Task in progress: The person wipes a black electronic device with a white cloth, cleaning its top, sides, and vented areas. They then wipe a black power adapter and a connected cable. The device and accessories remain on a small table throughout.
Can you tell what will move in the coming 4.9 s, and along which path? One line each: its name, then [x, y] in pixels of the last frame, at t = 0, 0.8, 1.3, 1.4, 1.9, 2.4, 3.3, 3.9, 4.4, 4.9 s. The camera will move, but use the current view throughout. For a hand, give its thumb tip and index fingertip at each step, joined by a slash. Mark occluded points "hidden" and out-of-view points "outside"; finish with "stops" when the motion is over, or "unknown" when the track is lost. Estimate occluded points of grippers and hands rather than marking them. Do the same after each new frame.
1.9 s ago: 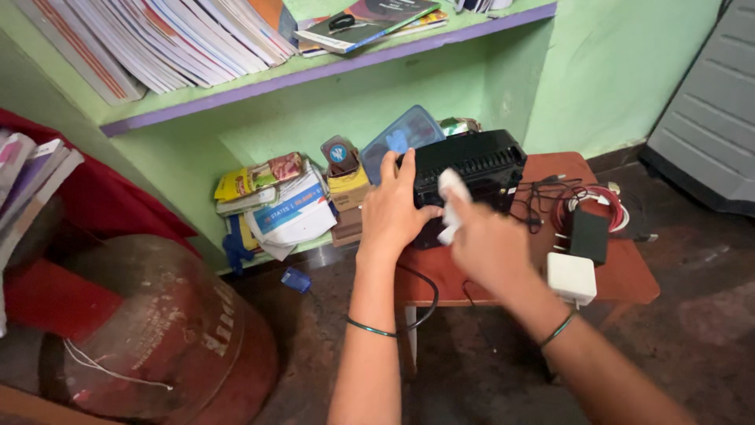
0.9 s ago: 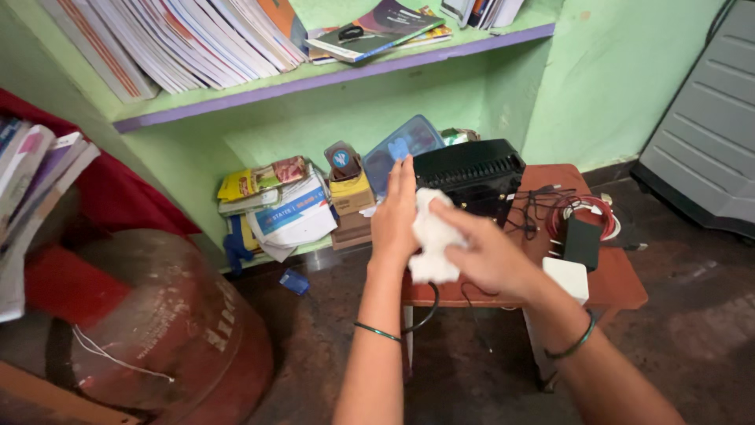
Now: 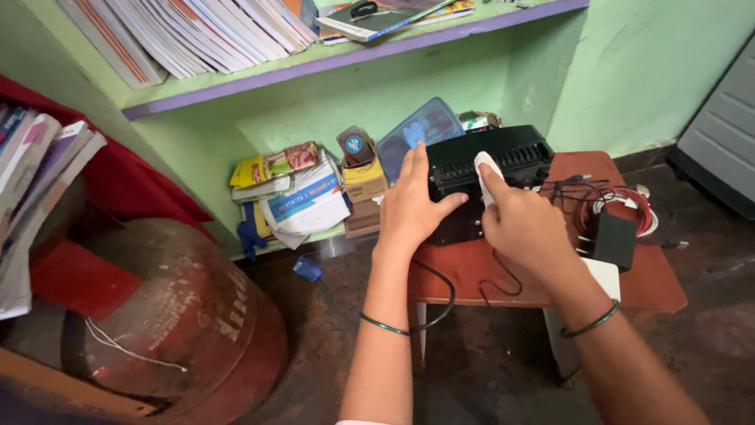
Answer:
black vented electronic device: [486, 172] [496, 174] [496, 175] [496, 174] [495, 175] [502, 178] [500, 186] [502, 187] [498, 183] [495, 176]
white cloth: [486, 174] [488, 187] [493, 217] [503, 194] [488, 201] [470, 201] [477, 209] [498, 204] [542, 197] [488, 221]
left hand: [465, 198]/[417, 140] [473, 218]/[428, 154] [475, 217]/[428, 150] [477, 221]/[429, 152] [475, 219]/[427, 148] [472, 223]/[438, 155] [473, 229]/[438, 156] [470, 241]/[446, 159] [474, 226]/[442, 153] [474, 215]/[427, 138]
right hand: [493, 212]/[485, 166] [490, 223]/[482, 181] [499, 250]/[488, 208] [507, 217]/[494, 178] [504, 237]/[483, 202] [488, 236]/[465, 196] [482, 252]/[477, 202] [500, 253]/[494, 196] [551, 237]/[541, 172] [502, 268]/[486, 198]

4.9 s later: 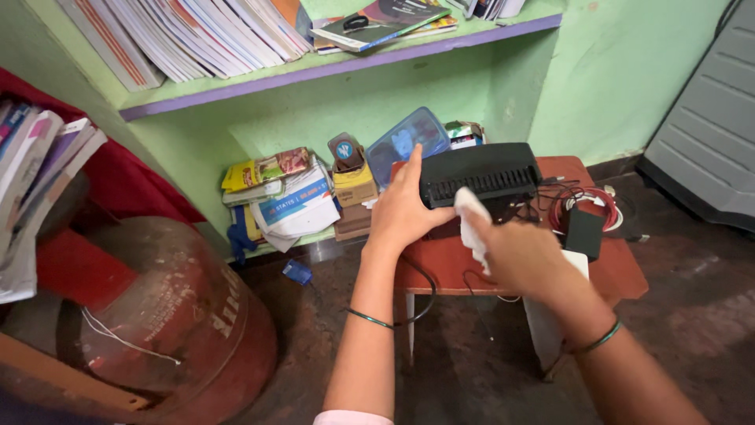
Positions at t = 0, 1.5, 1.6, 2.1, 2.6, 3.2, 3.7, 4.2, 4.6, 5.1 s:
white cloth: [471, 222] [482, 286] [488, 267] [511, 192] [456, 171] [450, 182] [470, 177] [496, 165] [482, 172] [474, 190]
left hand: [458, 216]/[414, 144] [446, 198]/[421, 150] [445, 197]/[421, 148] [444, 203]/[423, 153] [443, 215]/[422, 150] [439, 215]/[424, 150] [448, 215]/[426, 157] [450, 215]/[431, 156] [445, 217]/[433, 155] [439, 223]/[433, 156]
right hand: [484, 267]/[469, 200] [495, 283]/[490, 279] [500, 259]/[499, 255] [520, 198]/[529, 184] [468, 209]/[461, 171] [447, 218]/[449, 183] [486, 192]/[474, 179] [502, 183]/[497, 171] [488, 183]/[490, 157] [472, 219]/[459, 203]

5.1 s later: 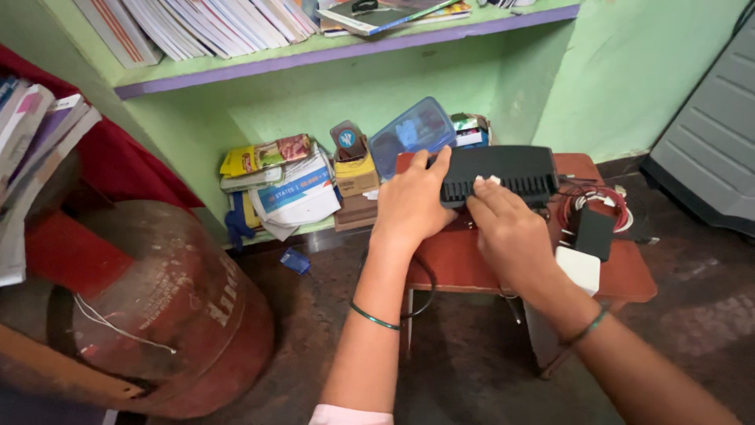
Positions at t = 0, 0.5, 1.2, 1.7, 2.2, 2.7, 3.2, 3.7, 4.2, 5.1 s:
white cloth: [488, 182] [486, 190] [494, 192] [484, 175] [550, 146] [498, 166] [484, 180] [475, 219] [501, 178] [488, 183]
right hand: [485, 212]/[473, 195] [489, 192]/[489, 180] [515, 196]/[492, 185] [482, 202]/[471, 191] [568, 154]/[564, 140] [503, 175]/[500, 168] [500, 181]/[485, 175] [484, 218]/[480, 217] [495, 186]/[494, 171] [491, 193]/[489, 188]

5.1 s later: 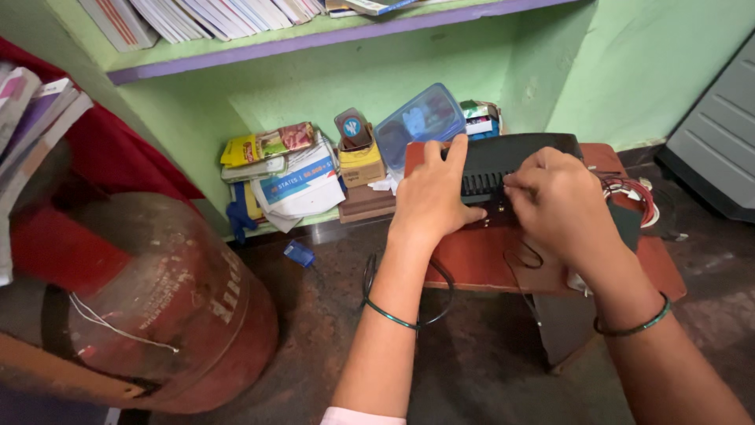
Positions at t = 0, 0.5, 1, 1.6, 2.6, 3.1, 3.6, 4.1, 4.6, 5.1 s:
white cloth: [510, 178] [531, 172] [555, 164] [523, 182] [517, 177] [509, 172] [575, 160] [534, 175] [535, 174] [545, 179]
right hand: [512, 189]/[510, 183] [511, 184]/[502, 162] [561, 161]/[557, 154] [532, 182]/[521, 174] [531, 179]/[518, 176] [525, 183]/[509, 176] [568, 171]/[572, 153] [539, 180]/[535, 168] stops

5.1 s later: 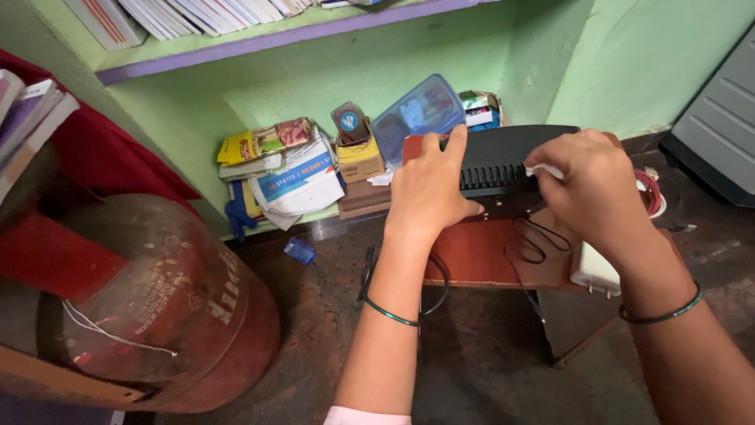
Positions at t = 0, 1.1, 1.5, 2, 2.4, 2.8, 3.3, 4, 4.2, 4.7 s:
white cloth: [541, 170] [540, 199] [570, 159] [554, 162] [547, 173] [598, 152] [532, 211] [510, 178] [521, 172] [504, 176]
right hand: [541, 170]/[533, 164] [537, 199]/[534, 183] [575, 165]/[565, 152] [548, 164]/[545, 153] [556, 174]/[544, 167] [592, 156]/[591, 142] [529, 216]/[524, 216] [508, 178]/[500, 170] [512, 174]/[510, 150] [505, 170]/[501, 152]

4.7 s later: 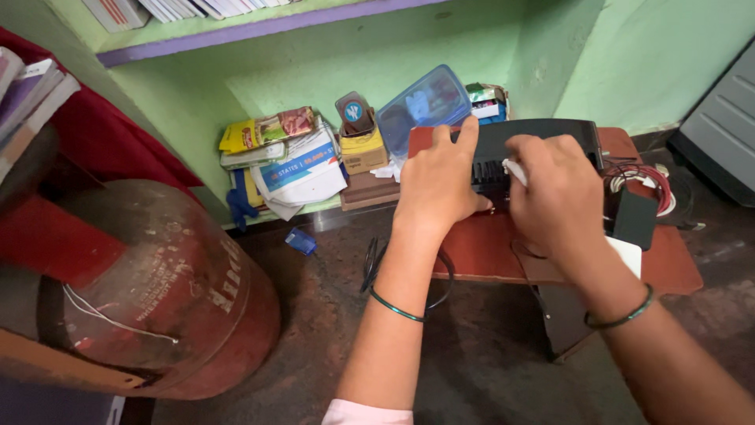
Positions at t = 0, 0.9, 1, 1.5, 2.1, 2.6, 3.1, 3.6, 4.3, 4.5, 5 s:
black vented electronic device: [526, 146] [530, 147] [544, 143] [519, 160] [526, 156] [535, 153] [530, 158] [530, 160] [522, 152] [524, 152] [517, 151]
white cloth: [514, 170] [503, 159] [498, 154] [546, 156] [534, 185] [508, 160] [627, 135] [598, 160] [584, 146] [615, 159] [581, 128]
left hand: [483, 208]/[469, 116] [484, 204]/[469, 114] [484, 204]/[469, 113] [482, 206]/[466, 114] [484, 205]/[470, 113] [477, 195]/[472, 112] [484, 203]/[471, 111] [486, 203]/[473, 111] [489, 194]/[462, 110] [490, 192]/[462, 110] [490, 189]/[454, 108]
right hand: [516, 163]/[512, 145] [493, 179]/[491, 155] [491, 180]/[483, 161] [551, 153]/[549, 140] [548, 191]/[542, 182] [499, 207]/[491, 182] [623, 137]/[629, 117] [620, 180]/[601, 164] [589, 157]/[586, 143] [609, 167]/[610, 156] [581, 165]/[574, 122]

